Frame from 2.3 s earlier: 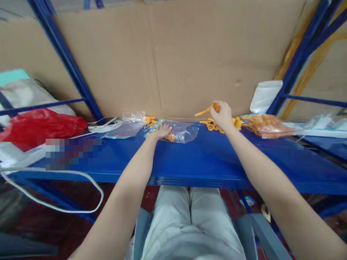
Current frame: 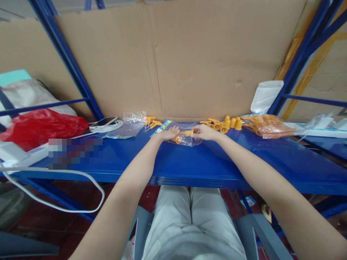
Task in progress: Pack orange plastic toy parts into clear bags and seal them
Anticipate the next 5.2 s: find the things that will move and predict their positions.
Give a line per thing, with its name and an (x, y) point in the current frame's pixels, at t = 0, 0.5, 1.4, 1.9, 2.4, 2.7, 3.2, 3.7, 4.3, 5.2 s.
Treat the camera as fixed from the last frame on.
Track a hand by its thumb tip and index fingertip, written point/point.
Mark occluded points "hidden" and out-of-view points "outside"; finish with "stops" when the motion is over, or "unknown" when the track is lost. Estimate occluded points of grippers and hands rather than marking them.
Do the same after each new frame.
left hand: (180, 130)/(181, 127) (182, 132)/(182, 127) (185, 132)/(183, 126) (186, 131)/(178, 123) (187, 132)/(181, 126) stops
right hand: (191, 136)/(189, 132) (191, 135)/(191, 133) (191, 133)/(192, 129) (192, 133)/(194, 127) (191, 132)/(194, 128) (192, 133)/(194, 129) (192, 134)/(195, 129) (189, 132)/(192, 133) stops

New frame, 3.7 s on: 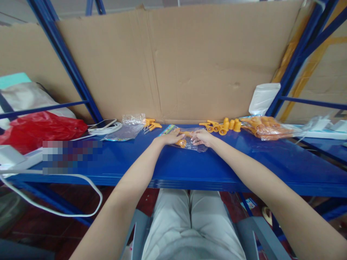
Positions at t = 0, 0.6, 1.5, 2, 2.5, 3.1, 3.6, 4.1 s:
right hand: (188, 134)/(191, 135) (188, 135)/(192, 135) (191, 135)/(191, 133) (192, 135)/(190, 133) (190, 135)/(187, 132) (194, 127)/(191, 129) (194, 127)/(194, 128) (196, 131)/(192, 130)

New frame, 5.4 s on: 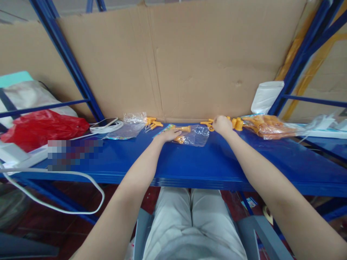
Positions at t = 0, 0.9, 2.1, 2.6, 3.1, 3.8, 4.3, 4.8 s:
orange toy part with rings: hidden hidden (215, 124) (213, 132) (213, 133) (212, 130) (206, 128) (200, 131)

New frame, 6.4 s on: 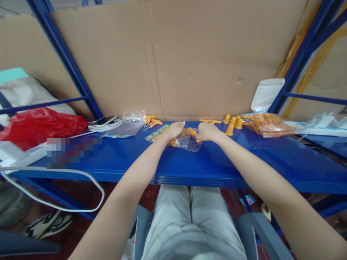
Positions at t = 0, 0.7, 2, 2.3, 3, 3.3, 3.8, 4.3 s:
orange toy part with rings: (195, 134) (191, 135) (186, 135) (184, 135) (183, 135) (183, 134) (180, 134) (180, 133)
left hand: (184, 122)/(184, 125) (184, 125)/(185, 128) (184, 124)/(186, 126) (175, 122)/(177, 122) (176, 130)/(175, 130) (175, 131)/(174, 133) stops
right hand: (196, 135)/(198, 132) (193, 137)/(195, 136) (189, 135)/(186, 133) (186, 138)/(184, 135) (185, 136)/(183, 135) (183, 137)/(182, 134) (183, 140)/(181, 141) (184, 138)/(180, 137)

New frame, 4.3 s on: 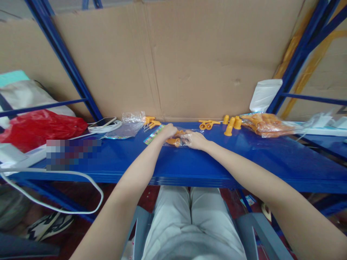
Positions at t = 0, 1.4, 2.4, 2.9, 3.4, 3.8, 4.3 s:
right hand: (183, 139)/(179, 138) (185, 137)/(180, 129) (224, 127)/(224, 129) (221, 133)/(222, 131) unknown

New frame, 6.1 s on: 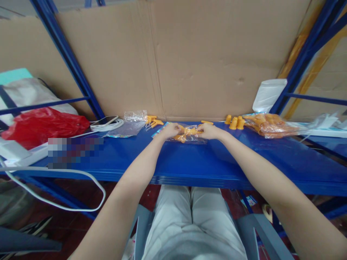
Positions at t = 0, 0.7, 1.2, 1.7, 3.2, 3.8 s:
orange toy part with rings and stem: (193, 131) (190, 135) (190, 133) (186, 133) stops
right hand: (195, 136)/(196, 137) (197, 137)/(189, 133) (198, 137)/(198, 136) (192, 140)/(188, 139) (204, 129)/(198, 124) (209, 127)/(211, 128)

